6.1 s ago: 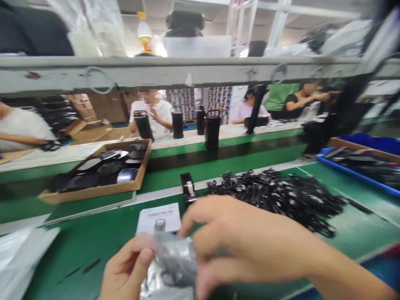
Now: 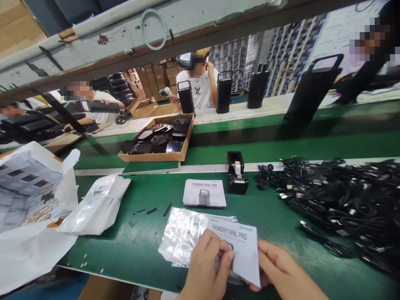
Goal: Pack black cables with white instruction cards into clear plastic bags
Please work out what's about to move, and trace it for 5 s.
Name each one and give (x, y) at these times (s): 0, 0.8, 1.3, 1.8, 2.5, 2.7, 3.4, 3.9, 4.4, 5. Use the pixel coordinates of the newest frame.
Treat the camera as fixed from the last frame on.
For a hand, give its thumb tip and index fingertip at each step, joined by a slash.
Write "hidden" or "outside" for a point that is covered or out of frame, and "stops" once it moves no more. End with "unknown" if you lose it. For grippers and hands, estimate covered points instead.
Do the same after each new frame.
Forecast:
clear plastic bag: (199, 238) (205, 237) (206, 240) (204, 242) (204, 243) (206, 241) (217, 233) (212, 228) (211, 227) (166, 266)
white instruction card: (233, 247) (201, 238) (198, 240) (196, 238) (202, 254) (204, 247) (214, 237) (211, 227) (210, 226) (166, 266)
coiled black cable: (325, 240) (314, 230) (249, 237) (215, 234) (192, 256) (182, 264) (202, 250) (203, 248) (198, 247) (140, 299)
left hand: (225, 252)/(230, 256) (224, 243)/(229, 251) (222, 240)/(226, 246) (209, 226)/(214, 235) (201, 242)/(203, 235) (195, 220)/(203, 229) (196, 210)/(201, 203) (199, 206)/(205, 207) (199, 207)/(204, 209) (158, 238)/(157, 252)
right hand: (243, 251)/(237, 259) (315, 236)/(299, 220) (250, 233)/(245, 222) (221, 226)/(217, 228) (221, 240)/(233, 229) (231, 227)/(233, 221) (237, 214)/(228, 220) (236, 175)/(239, 183) (233, 209)/(239, 224) (217, 228)/(221, 234)

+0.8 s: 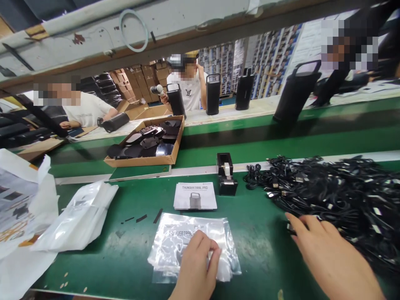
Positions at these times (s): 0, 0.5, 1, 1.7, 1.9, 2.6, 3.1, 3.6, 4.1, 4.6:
clear plastic bag: (195, 242) (195, 247) (193, 250) (190, 253) (193, 249) (204, 239) (200, 234) (199, 233) (151, 281) hidden
white instruction card: (191, 244) (188, 247) (184, 246) (188, 265) (191, 255) (202, 243) (199, 233) (198, 233) (151, 281) hidden
coiled black cable: (295, 227) (234, 241) (200, 243) (174, 271) (163, 282) (185, 262) (188, 259) (182, 260) outside hidden
left hand: (214, 248)/(219, 255) (211, 245)/(215, 251) (197, 233)/(202, 241) (185, 253)/(189, 243) (181, 229)/(190, 236) (183, 217)/(189, 208) (187, 212)/(193, 212) (187, 213)/(192, 215) (143, 251)/(142, 266) outside/(136, 284)
right hand: (297, 232)/(283, 217) (238, 235)/(233, 224) (209, 231)/(205, 233) (206, 249)/(218, 235) (217, 233)/(220, 226) (225, 217)/(216, 225) (224, 177)/(227, 185) (221, 213)/(227, 227) (206, 232)/(211, 238) (199, 211)/(189, 201)

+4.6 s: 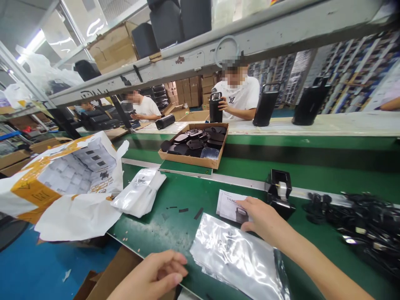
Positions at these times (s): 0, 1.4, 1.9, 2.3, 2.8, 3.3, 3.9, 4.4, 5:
white instruction card: (236, 208) hidden hidden hidden (234, 248) (236, 247) (236, 248) (235, 246) (233, 249)
coiled black cable: hidden hidden hidden hidden hidden (337, 205) (312, 216) (311, 238) (305, 280)
left hand: (182, 273)/(186, 263) (259, 267)/(263, 274) (256, 266)/(263, 274) (268, 279)/(274, 287) (270, 273)/(268, 284) (271, 272)/(268, 282) (272, 274)/(269, 284) (267, 275)/(271, 285) (268, 269)/(271, 280)

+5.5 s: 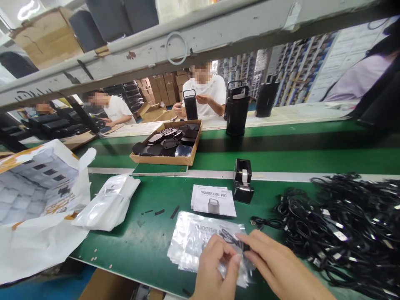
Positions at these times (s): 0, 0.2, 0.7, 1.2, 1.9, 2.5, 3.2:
clear plastic bag: (208, 244) (204, 246) (203, 241) (227, 247) (213, 235) (212, 232) (206, 233)
white instruction card: (205, 242) (198, 244) (202, 245) (221, 250) (210, 238) (210, 231) (205, 231)
coiled black cable: (234, 241) (215, 240) (200, 257) (219, 261) (210, 243) (212, 247) (209, 249)
left hand: (234, 251)/(237, 262) (221, 228)/(223, 240) (178, 215)/(192, 195) (208, 220)/(218, 228) (172, 203)/(186, 199) (201, 211)/(200, 218) (197, 210)/(200, 215)
right hand: (249, 250)/(232, 243) (225, 225)/(223, 243) (195, 221)/(217, 227) (253, 233)/(266, 233) (228, 212)/(221, 218) (241, 181)/(246, 192) (238, 211)/(240, 215)

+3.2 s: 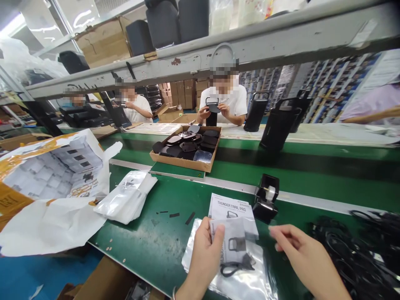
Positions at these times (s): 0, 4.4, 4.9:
clear plastic bag: (228, 271) (226, 258) (230, 258)
white instruction card: (232, 213) hidden (249, 265)
left hand: (224, 221)/(224, 226) (261, 293)/(253, 274) (257, 278)/(263, 282)

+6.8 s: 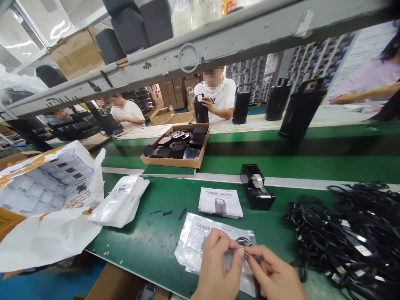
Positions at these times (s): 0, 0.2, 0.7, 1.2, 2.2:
clear plastic bag: (214, 248) (213, 247) (202, 234) (227, 243) (240, 232)
white instruction card: (209, 243) (207, 241) (201, 238) (224, 248) (237, 235)
coiled black cable: (242, 245) (222, 240) (194, 250) (222, 257) (235, 242)
left hand: (237, 249)/(241, 255) (224, 230)/(228, 240) (183, 218)/(190, 194) (208, 218)/(222, 229) (210, 209)/(211, 205)
right hand: (243, 250)/(236, 251) (230, 244)/(223, 259) (194, 228)/(206, 247) (249, 231)/(264, 242) (252, 218)/(241, 216)

